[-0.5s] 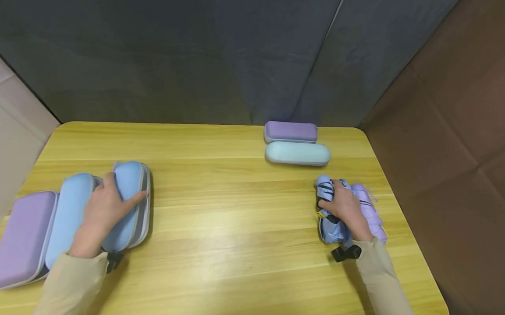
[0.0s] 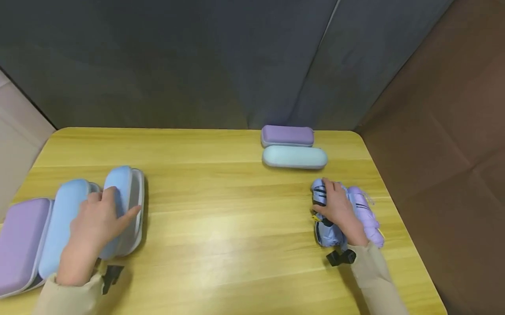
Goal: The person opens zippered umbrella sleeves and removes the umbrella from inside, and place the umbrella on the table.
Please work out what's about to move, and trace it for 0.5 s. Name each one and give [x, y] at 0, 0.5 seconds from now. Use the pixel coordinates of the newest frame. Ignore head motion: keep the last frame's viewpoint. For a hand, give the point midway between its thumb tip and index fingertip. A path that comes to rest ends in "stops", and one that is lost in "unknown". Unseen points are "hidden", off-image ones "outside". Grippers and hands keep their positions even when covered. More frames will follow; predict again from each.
left hand: [120, 197] [191, 176]
right hand: [307, 191] [303, 176]

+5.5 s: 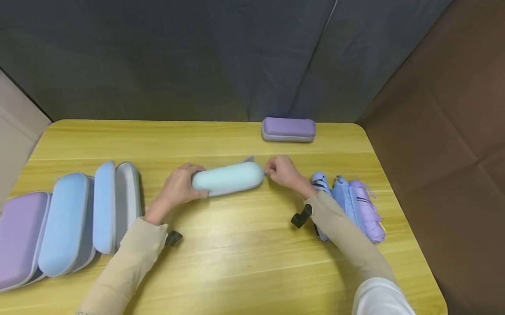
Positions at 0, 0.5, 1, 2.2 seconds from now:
mint green zippered case: [228, 179] [227, 175] [225, 180] [222, 188]
left hand: [196, 181] [197, 186] [203, 197] [210, 168]
right hand: [256, 170] [250, 175] [231, 183] [230, 185]

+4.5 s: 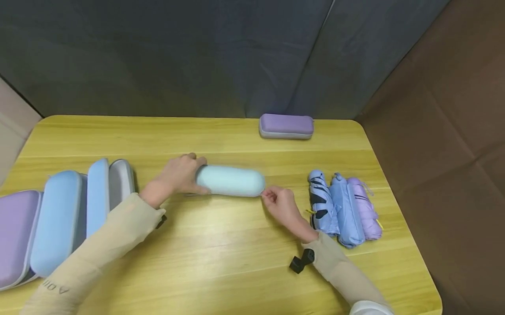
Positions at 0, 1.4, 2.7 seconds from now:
left hand: [198, 178] [194, 182] [217, 153]
right hand: [252, 196] [207, 199] [218, 210]

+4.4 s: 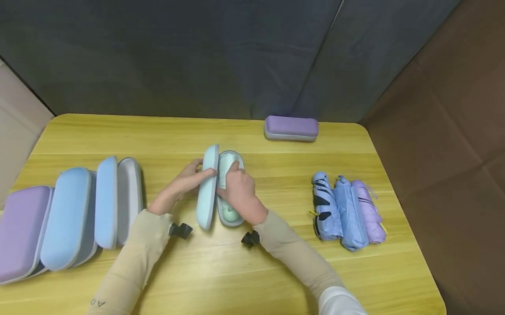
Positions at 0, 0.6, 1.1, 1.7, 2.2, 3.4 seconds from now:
mint green zippered case: [219, 187] [220, 187] [194, 189] [165, 191] [165, 190] [161, 187]
mint green folded umbrella: [230, 188] [234, 187] [249, 188] [293, 200] [301, 201] [302, 201]
left hand: [202, 165] [204, 165] [175, 164] [149, 165] [151, 166] [192, 153]
right hand: [217, 177] [221, 174] [238, 174] [280, 185] [290, 186] [289, 163]

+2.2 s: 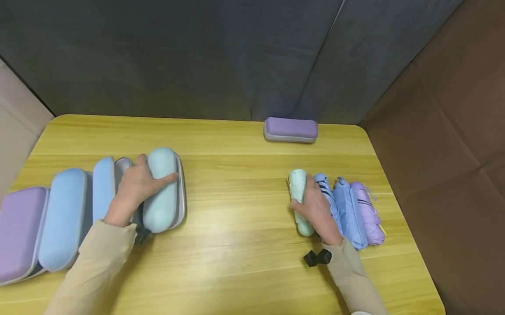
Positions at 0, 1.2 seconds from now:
left hand: [151, 166] [192, 154]
right hand: [289, 187] [289, 164]

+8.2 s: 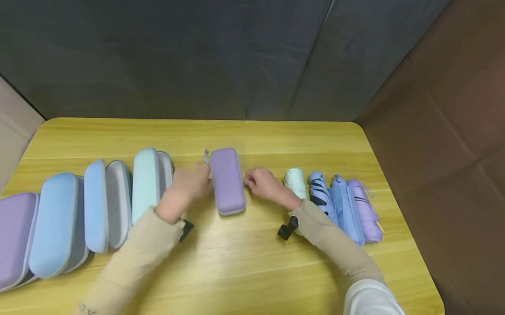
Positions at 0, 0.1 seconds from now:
left hand: [200, 180] [202, 161]

